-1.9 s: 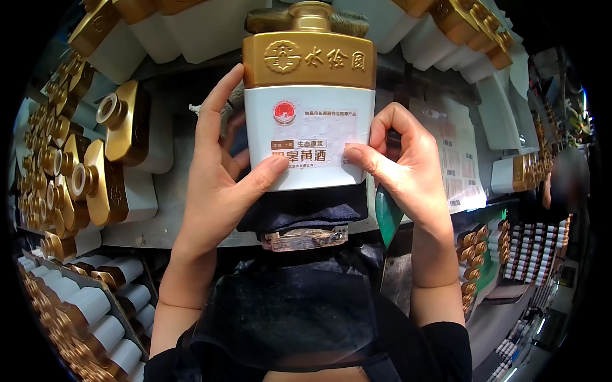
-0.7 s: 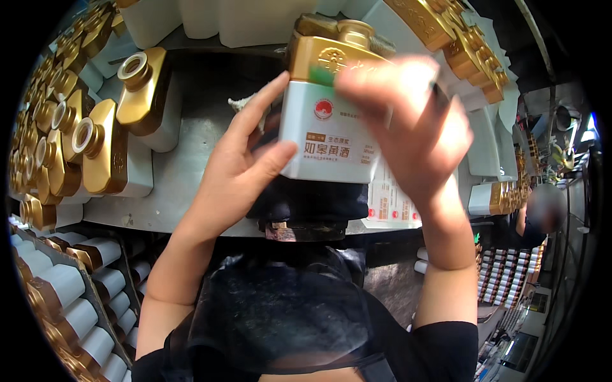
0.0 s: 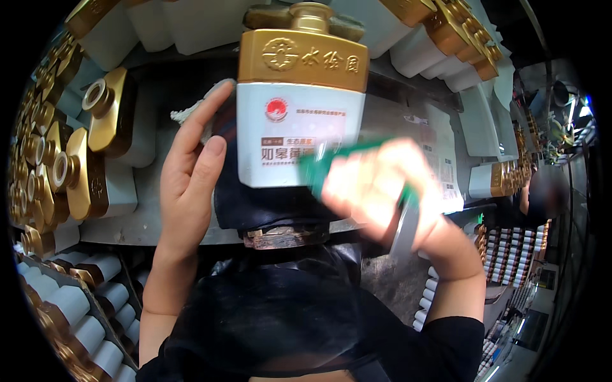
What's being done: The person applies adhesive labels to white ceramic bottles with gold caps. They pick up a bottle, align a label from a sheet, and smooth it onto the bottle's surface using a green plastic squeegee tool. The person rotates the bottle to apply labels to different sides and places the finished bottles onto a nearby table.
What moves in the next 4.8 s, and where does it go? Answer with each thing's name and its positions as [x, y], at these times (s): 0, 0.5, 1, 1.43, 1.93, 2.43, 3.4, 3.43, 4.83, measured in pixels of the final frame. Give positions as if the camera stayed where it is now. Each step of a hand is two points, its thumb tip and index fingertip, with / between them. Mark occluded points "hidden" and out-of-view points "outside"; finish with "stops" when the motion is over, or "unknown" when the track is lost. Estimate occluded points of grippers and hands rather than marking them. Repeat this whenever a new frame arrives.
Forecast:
white ceramic bottle with gold top: [301, 105] [292, 108] [288, 109] [299, 104] stops
green plastic squeegee: [325, 164] [350, 125] [396, 215] [377, 141] [379, 141] [369, 111] [390, 104] [390, 104] [393, 83]
left hand: [221, 136]/[228, 89] [213, 135]/[214, 83] [299, 221]/[334, 208] [172, 140]/[180, 101] [199, 108]/[215, 70] [285, 26]/[289, 24] [288, 28]/[272, 18] [288, 28]/[272, 18] [288, 31]/[289, 13]
right hand: [349, 171]/[346, 169] [362, 152]/[368, 143] [404, 207]/[396, 203] [364, 113]/[359, 103] [367, 110]/[372, 106] [326, 21]/[322, 31] [332, 36]/[340, 40] [332, 36]/[342, 40] [320, 36]/[317, 22]

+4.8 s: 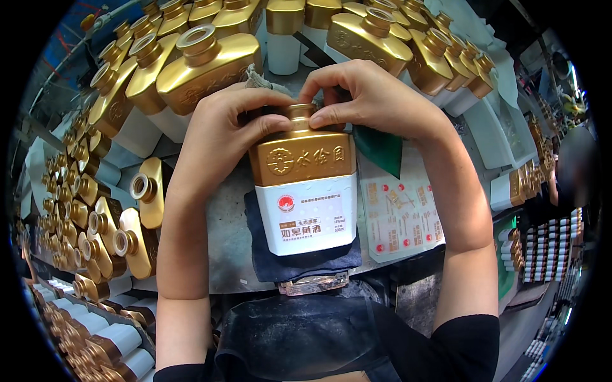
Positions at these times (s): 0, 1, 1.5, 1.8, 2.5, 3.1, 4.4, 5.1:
white ceramic bottle with gold top: [304, 186] [309, 186] [309, 183] [318, 188] [301, 220] [450, 297] hidden hidden
white ceramic bottle with gold top: [507, 190] [507, 190] [507, 190] [507, 190] [507, 190] [507, 190] [509, 191] [343, 248]
green plastic squeegee: [381, 150] [408, 229] [421, 243] [412, 246] [353, 179] [454, 327] [515, 206] [462, 263]
left hand: [285, 124]/[283, 104] [287, 155]/[280, 126] [273, 143]/[276, 126] [329, 147]/[317, 124] [183, 178]/[217, 134] [322, 190]/[303, 112] [288, 203]/[292, 176] [344, 289]/[331, 230]
right hand: [311, 124]/[308, 107] [389, 172]/[383, 163] [407, 196]/[400, 190] [394, 195]/[387, 188] [267, 178]/[287, 148] [473, 297]/[468, 300] [520, 176]/[520, 179] [457, 203]/[441, 194]

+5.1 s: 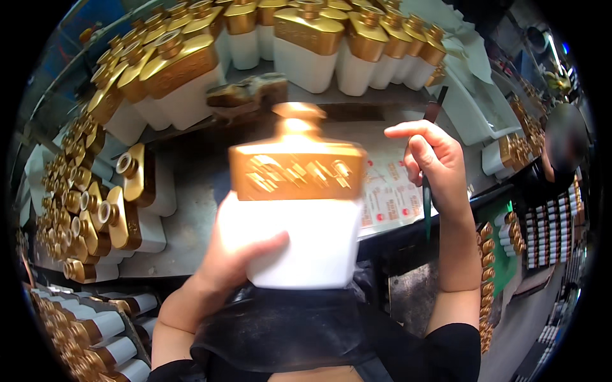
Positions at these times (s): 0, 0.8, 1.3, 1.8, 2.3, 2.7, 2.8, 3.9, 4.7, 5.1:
white ceramic bottle with gold top: [298, 208] [228, 175] [244, 172] [262, 157] [264, 152] [263, 152] [261, 152] [261, 153] [266, 148] [266, 148]
green plastic squeegee: [427, 210] [441, 179] [461, 161] [413, 216] [332, 202] [319, 204] [325, 210] [316, 213] [297, 302] [292, 302]
clear label with barcode and text: hidden [426, 144] [440, 150] [377, 170] [264, 178] [264, 172] stops
left hand: [287, 232]/[280, 185] [183, 161]/[192, 154] [196, 168]/[193, 150] [265, 217]/[212, 146] [250, 192]/[211, 134] [232, 153]/[205, 119] [234, 162]/[206, 123] [240, 168]/[209, 124] [232, 176]/[258, 150] [238, 164]/[270, 142]
right hand: [402, 143]/[388, 141] [439, 149]/[434, 140] [448, 142]/[452, 143] [394, 159]/[396, 159] [306, 149]/[316, 132] [281, 151]/[304, 119] [282, 158]/[302, 123] [278, 169]/[302, 124] [283, 255]/[270, 235] [278, 241]/[260, 231]

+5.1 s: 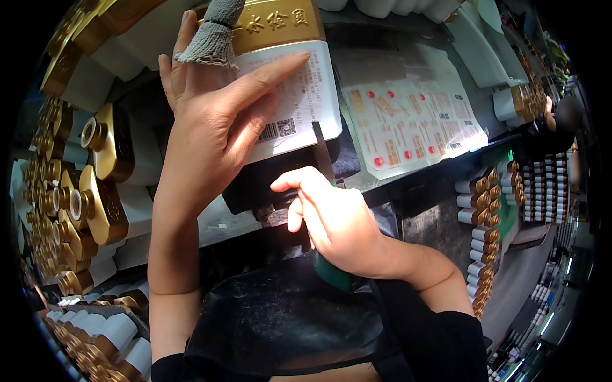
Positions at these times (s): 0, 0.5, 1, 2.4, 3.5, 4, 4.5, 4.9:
white ceramic bottle with gold top: [275, 74] [264, 72] [264, 75] [258, 77] [259, 70] [258, 70] [266, 66] [282, 53]
green plastic squeegee: [334, 273] [394, 175] [368, 169] [273, 90] [326, 79] [267, 204] [282, 160] [380, 139]
clear label with barcode and text: [282, 97] [272, 99] [274, 103] [271, 105] [272, 105] [272, 105] [272, 105] [258, 90]
left hand: [240, 96]/[286, 61] [239, 104]/[192, 46] [250, 119]/[192, 51] [273, 149]/[200, 62] [191, 120]/[192, 87] [165, 138]/[172, 106] [166, 137]/[170, 104] [253, 162]/[124, 107]
right hand: [305, 195]/[279, 184] [361, 85]/[361, 87] [309, 104]/[342, 101] [275, 72]/[263, 29] [353, 121]/[342, 113] [243, 182]/[232, 175] [298, 164]/[295, 165] [391, 145]/[384, 133]

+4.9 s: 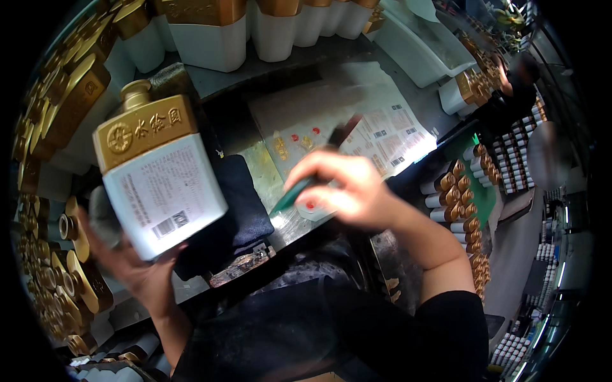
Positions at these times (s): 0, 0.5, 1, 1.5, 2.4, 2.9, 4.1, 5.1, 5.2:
white ceramic bottle with gold top: [158, 174] [192, 147] [190, 144] [186, 151] [175, 166] [156, 174] [172, 165] [168, 174] [171, 172]
green plastic squeegee: [292, 196] [363, 147] [367, 138] [345, 127] [355, 185] [258, 194] [267, 213] [271, 247] [273, 258]
clear label with red logo: hidden [315, 121] [318, 115] [302, 113] [278, 169] [193, 196] [186, 183] stops
left hand: [185, 239]/[83, 211] [201, 222]/[198, 169] [148, 236]/[131, 209] [135, 243]/[125, 218] [203, 229]/[134, 174] [162, 207]/[118, 165] [169, 189]/[113, 145] [171, 206]/[162, 163] [169, 206]/[163, 162]
right hand: [304, 199]/[295, 189] [344, 122]/[324, 110] [351, 110]/[333, 101] [321, 112]/[309, 103] [286, 142]/[269, 130] [212, 146]/[214, 128] [211, 172]/[226, 110] [241, 185]/[232, 144] [261, 192]/[237, 160]

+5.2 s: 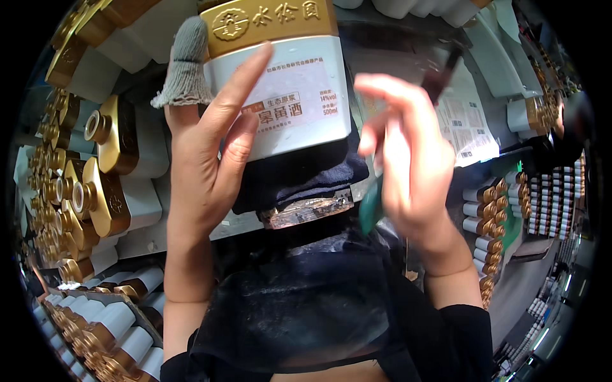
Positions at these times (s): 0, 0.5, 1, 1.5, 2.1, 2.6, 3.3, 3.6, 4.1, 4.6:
green plastic squeegee: [372, 205] [329, 270] [327, 269] [327, 270] [325, 270] [324, 269] [323, 269] [325, 270] [329, 270] [358, 239]
clear label with red logo: [290, 95] [290, 91] [291, 98] [287, 96] [287, 97] [287, 98] [287, 99] [288, 98] [290, 99] [279, 102]
left hand: [248, 118]/[264, 62] [251, 95]/[291, 61] [251, 113]/[302, 79] [252, 106]/[300, 78] [252, 107]/[297, 80] unknown
right hand: [379, 127]/[359, 85] [308, 202]/[287, 183] [301, 221]/[288, 182] [306, 212]/[288, 184] [303, 210]/[286, 181] [309, 219]/[288, 182] [307, 218]/[288, 181] [311, 216]/[290, 178] [315, 216]/[296, 180] [350, 166]/[341, 143]

